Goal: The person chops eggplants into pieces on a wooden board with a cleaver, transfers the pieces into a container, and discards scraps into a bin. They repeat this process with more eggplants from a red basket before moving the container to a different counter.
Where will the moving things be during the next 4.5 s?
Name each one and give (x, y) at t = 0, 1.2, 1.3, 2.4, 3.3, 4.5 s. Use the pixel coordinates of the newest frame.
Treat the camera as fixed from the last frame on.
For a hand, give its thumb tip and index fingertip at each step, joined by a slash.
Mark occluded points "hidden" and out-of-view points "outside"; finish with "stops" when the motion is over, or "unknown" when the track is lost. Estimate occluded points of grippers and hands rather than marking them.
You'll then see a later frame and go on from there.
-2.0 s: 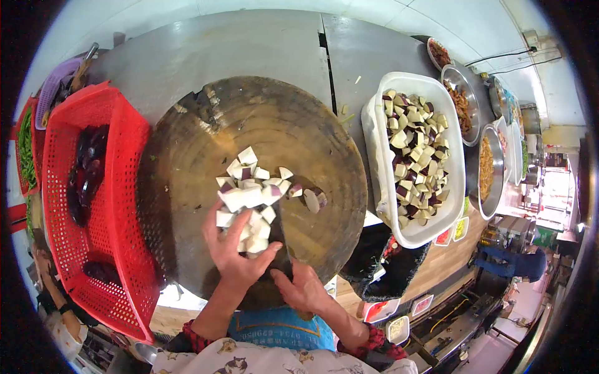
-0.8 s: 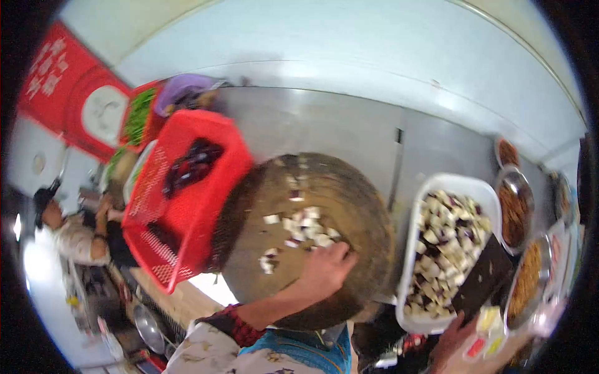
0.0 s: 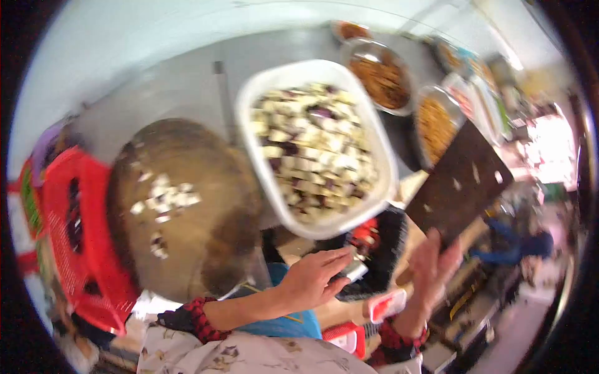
cleaver: (459, 182) (190, 179) (208, 172) (356, 167) (193, 206) (193, 204)
small pile of eggplant cubes: (168, 198) (188, 195) (202, 189) hidden hidden hidden
left hand: (346, 281)/(351, 256) (187, 196)/(164, 172) (200, 189)/(176, 162) (195, 234)/(192, 229) (67, 248)/(65, 239) (83, 227)/(73, 213)
right hand: (433, 232)/(440, 228) (192, 224)/(198, 226) (206, 225)/(211, 221) (350, 219)/(360, 208) (208, 245)/(216, 238) (201, 237)/(208, 238)

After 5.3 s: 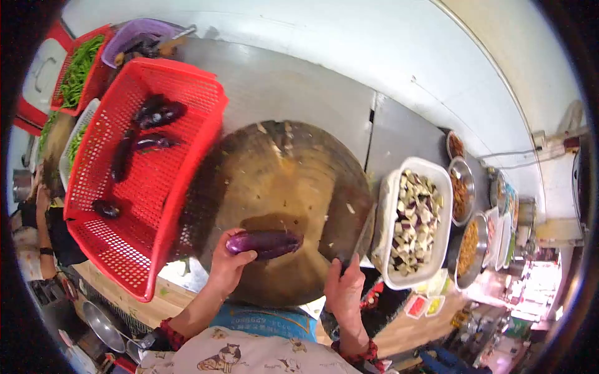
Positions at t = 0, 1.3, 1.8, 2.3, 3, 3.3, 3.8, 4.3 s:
cleaver: (344, 220) (388, 273) (423, 298) (306, 263) (277, 229) (279, 262) (252, 253) (271, 242)
purple eggplant: (264, 244) (288, 244) (301, 245) (272, 245) (260, 244) (254, 249) (251, 248) (245, 251)
left hand: (254, 256)/(243, 232) (322, 256)/(332, 245) (316, 261)/(322, 240) (275, 243)/(258, 251) (255, 249)/(250, 249) (247, 268)/(254, 258) (250, 264)/(251, 253) (244, 266)/(244, 258)
right hand: (338, 262)/(342, 257) (374, 306)/(380, 304) (402, 322)/(403, 317) (310, 300)/(320, 298) (291, 261)/(301, 259) (290, 297)/(300, 295) (274, 307)/(285, 304) (278, 283)/(289, 282)

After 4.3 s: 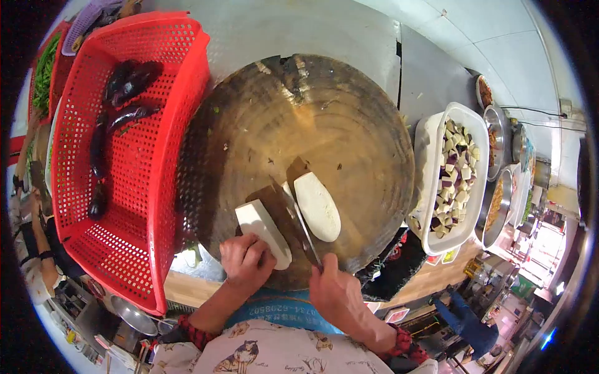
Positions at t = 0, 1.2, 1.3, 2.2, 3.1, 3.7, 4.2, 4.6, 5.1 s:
cleaver: (295, 220) (291, 231) (284, 217) (257, 250) (368, 226) (330, 251) (303, 230) (305, 238) (295, 243)
purple eggplant: (263, 234) (262, 229) (263, 227) (263, 236) (281, 231) (290, 236) (290, 228) (286, 229) (273, 235)
left hand: (264, 251)/(263, 244) (278, 248)/(284, 236) (279, 244)/(284, 232) (256, 259)/(256, 251) (262, 250)/(305, 212) (290, 258)/(273, 222) (268, 239)/(269, 226) (267, 237)/(265, 226) (255, 242)/(253, 233)
right hand: (309, 273)/(323, 269) (303, 279)/(314, 274) (304, 265)/(309, 264) (301, 301)/(313, 296) (354, 276)/(364, 263) (341, 298)/(350, 294) (328, 274)/(341, 272) (324, 290)/(339, 287) (308, 291)/(322, 286)

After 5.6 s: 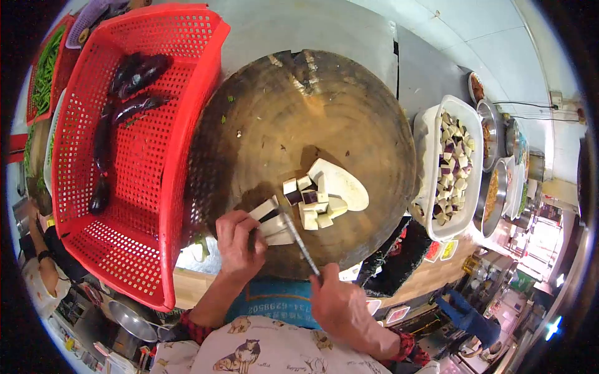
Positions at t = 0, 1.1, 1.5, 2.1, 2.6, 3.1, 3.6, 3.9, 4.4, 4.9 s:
cleaver: (295, 234) (355, 209) (412, 211) (285, 208) (309, 223) (298, 220) (290, 222) (288, 215) (306, 217) (352, 220)
eggplant half: (341, 184) (341, 184) (357, 194) (226, 235) (284, 215) (290, 213) (290, 213) (294, 205) (297, 205) (306, 206)
left hand: (255, 234)/(255, 223) (290, 235)/(294, 220) (347, 190)/(362, 177) (217, 233)/(205, 217) (283, 222)/(283, 215) (288, 227)/(290, 214) (283, 235)/(286, 219) (285, 230)/(289, 216) (284, 230)/(292, 223) (287, 232)/(297, 204)
right hand: (312, 279)/(326, 277) (346, 262)/(356, 255) (393, 253)/(395, 241) (311, 246)/(319, 238) (334, 271)/(345, 266) (327, 272)/(339, 266) (325, 279)/(337, 276) (321, 253)/(328, 249) (325, 250)/(337, 244) (360, 270)/(370, 265)

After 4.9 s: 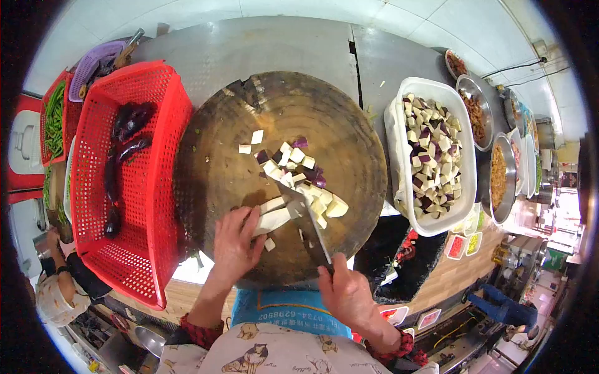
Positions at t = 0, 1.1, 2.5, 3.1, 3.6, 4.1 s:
cleaver: (307, 223) (253, 215) (320, 205) (372, 155) (493, 169) (365, 185)
pile of eggplant cubes: (302, 180) (302, 180) (300, 185) (353, 171) (457, 160) hidden
small pile of eggplant cubes: hidden hidden hidden hidden (368, 134) (311, 140)
left hand: (254, 239)/(256, 212) (245, 238)/(242, 227) (328, 203)/(299, 156) (386, 185)/(373, 132) (414, 152)/(422, 126) (290, 138)/(285, 105)
right hand: (322, 272)/(332, 267) (273, 247)/(284, 245) (317, 227)/(317, 229) (374, 221)/(371, 221) (482, 201)/(486, 203) (371, 219)/(368, 219)

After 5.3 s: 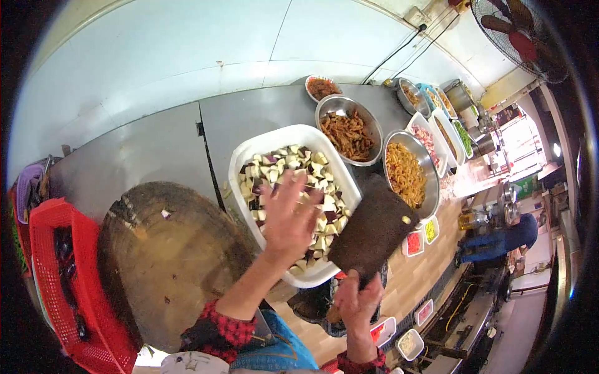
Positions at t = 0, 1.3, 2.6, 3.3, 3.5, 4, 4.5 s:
cleaver: (373, 229) (245, 263) (199, 277) (200, 282) (186, 283) (171, 277) (173, 269)
short dark eggplant: hidden hidden (80, 292) (77, 270) (85, 274) (91, 316) (91, 316)
slender curved eggplant: (72, 266) (72, 266) (72, 266) (72, 266) (72, 266) (76, 275) (80, 284)
small dark eggplant: hidden (59, 243) (59, 243) (59, 243) (59, 243) (59, 238) (79, 250)
plump dark eggplant: hidden (68, 243) (68, 243) (68, 243) (68, 243) (68, 243) (86, 250)
left hand: (304, 211)/(316, 190) (69, 301)/(61, 294) (103, 309)/(89, 288) (81, 279)/(71, 262) (86, 283)/(76, 257) (57, 252)/(51, 243) (80, 276)/(79, 254)
right hand: (351, 273)/(353, 268) (260, 301)/(265, 299) (214, 315)/(215, 305) (213, 317)/(217, 308) (201, 317)/(206, 312) (182, 306)/(190, 317) (183, 299)/(193, 306)

